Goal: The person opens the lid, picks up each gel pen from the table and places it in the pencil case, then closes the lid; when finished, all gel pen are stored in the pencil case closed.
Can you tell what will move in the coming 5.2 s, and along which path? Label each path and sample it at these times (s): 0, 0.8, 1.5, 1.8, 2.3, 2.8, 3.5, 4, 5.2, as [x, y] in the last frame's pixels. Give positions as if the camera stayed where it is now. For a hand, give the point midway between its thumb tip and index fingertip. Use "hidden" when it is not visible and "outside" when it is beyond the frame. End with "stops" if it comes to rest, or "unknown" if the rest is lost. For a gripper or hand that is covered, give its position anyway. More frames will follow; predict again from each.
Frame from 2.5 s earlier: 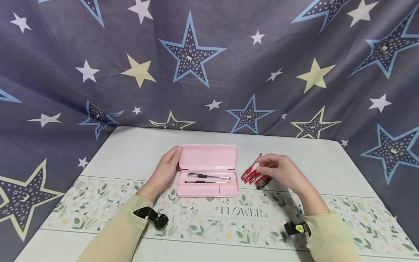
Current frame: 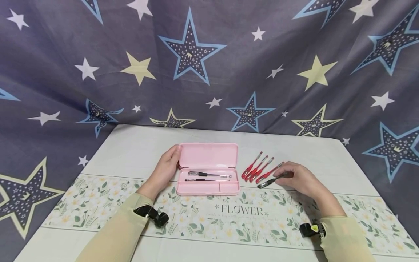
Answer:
black gel pen: [272, 180] [271, 182] [266, 179] [261, 177] [253, 173] [236, 171] [212, 174] [209, 175] [208, 177]
right hand: [269, 178] [274, 180] [269, 176] [265, 174] [257, 172] [241, 169] [216, 173] stops

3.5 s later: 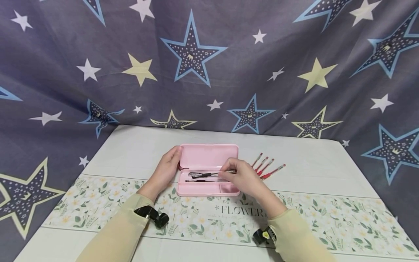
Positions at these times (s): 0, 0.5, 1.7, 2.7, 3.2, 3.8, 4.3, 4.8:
right hand: [216, 174] [211, 175] [213, 175] [235, 169] [252, 167] [264, 166] [268, 167] [269, 169]

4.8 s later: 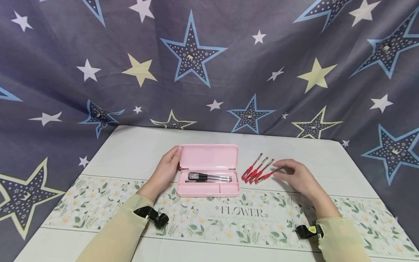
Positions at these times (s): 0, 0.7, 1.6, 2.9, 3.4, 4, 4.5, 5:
red gel pen: [270, 174] [270, 177] [270, 178] [236, 165] [216, 170] [210, 178] stops
right hand: [268, 169] [268, 174] [269, 177] [238, 166] [219, 170] [214, 178] stops

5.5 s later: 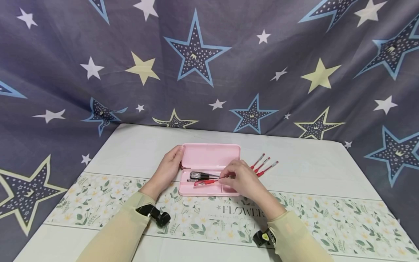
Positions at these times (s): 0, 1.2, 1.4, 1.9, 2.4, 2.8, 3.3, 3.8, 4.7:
right hand: [216, 180] [214, 177] [215, 176] [227, 167] [247, 161] [254, 161] [261, 162] [262, 164] [261, 170]

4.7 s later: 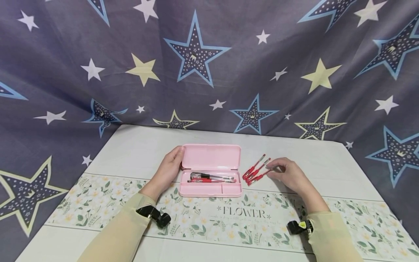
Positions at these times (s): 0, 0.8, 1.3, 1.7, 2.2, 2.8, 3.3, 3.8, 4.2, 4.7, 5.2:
red gel pen: [263, 175] [260, 177] [261, 174] [260, 170] [252, 166] [234, 169] [222, 171] [216, 173] [213, 175] stops
right hand: [262, 170] [261, 174] [264, 172] [263, 169] [256, 164] [239, 169] [227, 169] [220, 171] [218, 174] [218, 175] [221, 173]

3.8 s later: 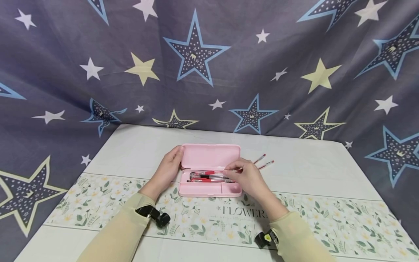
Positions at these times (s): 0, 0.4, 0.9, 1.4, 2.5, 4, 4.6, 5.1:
right hand: [220, 171] [218, 174] [218, 175] [221, 173] [246, 161] [259, 160] [259, 161] [259, 163]

